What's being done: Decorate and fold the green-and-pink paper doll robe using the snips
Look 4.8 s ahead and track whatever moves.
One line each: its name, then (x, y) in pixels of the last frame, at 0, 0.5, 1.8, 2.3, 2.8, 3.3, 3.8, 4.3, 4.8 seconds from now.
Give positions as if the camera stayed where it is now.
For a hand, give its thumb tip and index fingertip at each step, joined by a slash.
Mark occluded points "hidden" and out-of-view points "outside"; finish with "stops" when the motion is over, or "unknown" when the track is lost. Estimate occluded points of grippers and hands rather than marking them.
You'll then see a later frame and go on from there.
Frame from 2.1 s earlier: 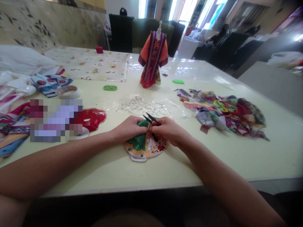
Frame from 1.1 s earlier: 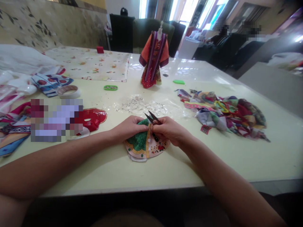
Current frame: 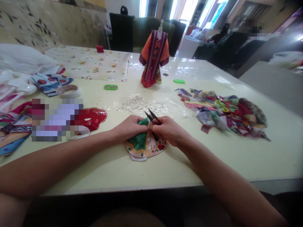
black thread snips: (154, 118) (154, 118) (155, 118) (163, 112) (175, 107) (201, 139) (207, 146) (214, 147) (221, 149)
left hand: (149, 130)/(149, 130) (148, 129)/(149, 130) (148, 131)/(151, 130) (150, 131)/(152, 129) (150, 131)/(150, 124) (149, 131)/(151, 118) (149, 129)/(151, 119) (150, 128)/(148, 117) (150, 127)/(147, 120)
right hand: (150, 131)/(153, 131) (150, 131)/(152, 131) (151, 130)/(155, 130) (160, 125)/(163, 124) (168, 118)/(170, 118) (202, 148)/(200, 151) (211, 152)/(205, 148) (214, 152)/(207, 151) (218, 157)/(214, 153)

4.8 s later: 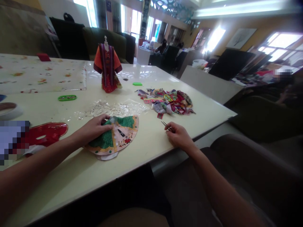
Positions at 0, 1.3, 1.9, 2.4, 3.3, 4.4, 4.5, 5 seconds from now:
green-and-pink doll robe: (115, 135) (114, 135) (114, 136) (111, 137) (108, 139) (110, 138) stops
black thread snips: (168, 127) (167, 125) (169, 123) (132, 129) (118, 131) (120, 126) stops
left hand: (115, 126)/(113, 121) (114, 126)/(114, 123) (114, 126)/(114, 125) (111, 134)/(112, 130) (111, 137)/(112, 138) (114, 134)/(117, 134) stops
right hand: (167, 132)/(165, 131) (166, 131)/(163, 132) (163, 124)/(165, 129) (128, 130)/(130, 135) (117, 137)/(120, 141) (115, 134)/(117, 137) (115, 133)/(118, 136) (113, 134)/(121, 136)

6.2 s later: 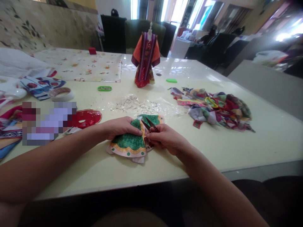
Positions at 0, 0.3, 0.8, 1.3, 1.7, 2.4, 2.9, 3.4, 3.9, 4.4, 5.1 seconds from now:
black thread snips: (151, 125) (151, 126) (151, 125) (150, 126) (150, 126) (149, 127) (154, 123) (210, 138) (213, 140) (213, 140) (151, 157)
left hand: (144, 136)/(146, 134) (144, 136)/(145, 135) (145, 138)/(146, 136) (144, 136)/(146, 134) (144, 137)/(145, 135) (143, 140)/(145, 137) (143, 139)/(145, 137) (144, 138)/(145, 136) (143, 140)/(145, 135) (140, 139)/(141, 133) (133, 141)/(134, 139)
right hand: (144, 137)/(152, 139) (147, 138)/(152, 139) (149, 138)/(151, 138) (144, 136)/(147, 137) (145, 136)/(147, 138) (146, 138)/(146, 138) (150, 131)/(152, 134) (209, 147)/(207, 149) (214, 150)/(208, 150) (209, 146)/(211, 151) (152, 159)/(142, 150)

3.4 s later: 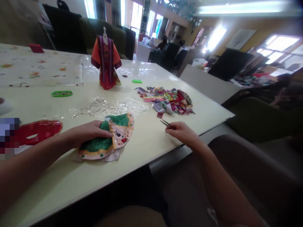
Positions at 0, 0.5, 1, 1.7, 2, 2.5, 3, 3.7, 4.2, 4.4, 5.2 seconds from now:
green-and-pink doll robe: (110, 137) (107, 136) (105, 138) (103, 139) (105, 139) (103, 141) (102, 141) (102, 139) (103, 139) stops
black thread snips: (167, 124) (170, 125) (169, 125) (125, 153) (124, 153) (125, 153) (125, 153) (124, 162) stops
left hand: (114, 137)/(116, 135) (113, 138)/(115, 135) (109, 138)/(111, 133) (103, 142)/(105, 140) (106, 145)/(110, 140) (103, 148)/(110, 141) (93, 140)/(95, 136) (104, 150)/(109, 149) (107, 149)/(110, 150) (110, 149)/(109, 150) (109, 149)/(109, 150)
right hand: (167, 131)/(167, 133) (171, 132)/(168, 133) (167, 130)/(169, 134) (126, 154)/(115, 149) (124, 153)/(117, 150) (125, 153)/(118, 150) (124, 153)/(118, 149) (129, 158)/(114, 155) stops

